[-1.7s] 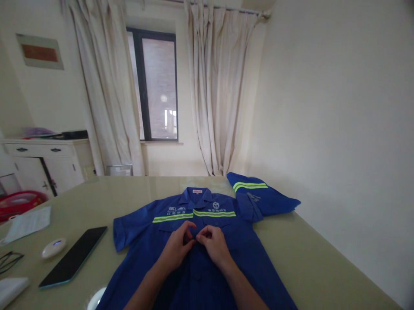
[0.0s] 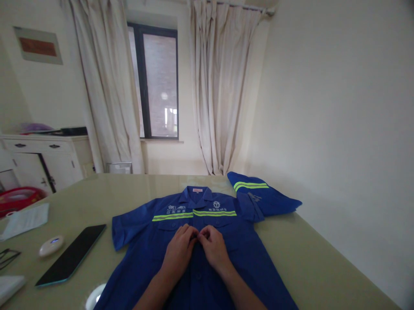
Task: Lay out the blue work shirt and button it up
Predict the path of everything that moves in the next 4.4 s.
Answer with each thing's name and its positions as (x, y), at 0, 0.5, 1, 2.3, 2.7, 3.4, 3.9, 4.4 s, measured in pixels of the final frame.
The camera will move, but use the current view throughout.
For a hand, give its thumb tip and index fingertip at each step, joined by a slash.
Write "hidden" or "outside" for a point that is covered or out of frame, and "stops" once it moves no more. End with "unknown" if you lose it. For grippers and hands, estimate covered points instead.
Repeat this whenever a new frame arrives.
blue short-sleeved work shirt: (197, 248) (196, 247) (193, 254) (197, 258) stops
left hand: (194, 239)/(199, 239) (193, 239)/(197, 243) (183, 253)/(193, 236) (194, 236)/(197, 238) stops
right hand: (201, 236)/(199, 237) (200, 234)/(199, 240) (199, 234)/(199, 246) (203, 239)/(199, 236) (204, 239)/(200, 236) (203, 240)/(200, 237) (203, 236)/(202, 236) (203, 231)/(201, 240)

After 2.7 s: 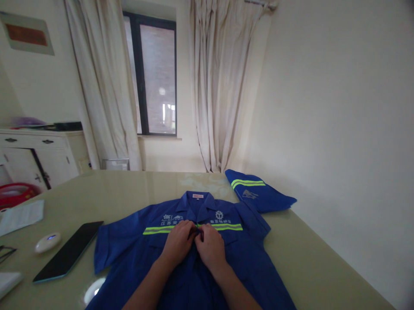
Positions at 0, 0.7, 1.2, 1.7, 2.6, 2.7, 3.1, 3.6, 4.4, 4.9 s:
left hand: (193, 233)/(196, 234) (192, 233)/(195, 234) (192, 232)/(196, 234) (193, 232)/(196, 234) (195, 232)/(195, 231) (193, 231)/(194, 229) (192, 233)/(199, 230) (187, 226)/(193, 225) (133, 221)/(132, 220) (163, 239)/(161, 227)
right hand: (202, 235)/(198, 232) (201, 236)/(198, 233) (200, 232)/(199, 232) (200, 228)/(198, 236) (200, 235)/(199, 233) (200, 234)/(199, 232) (199, 228)/(198, 230) (199, 227)/(197, 228) (181, 236)/(184, 220) (252, 216)/(257, 214)

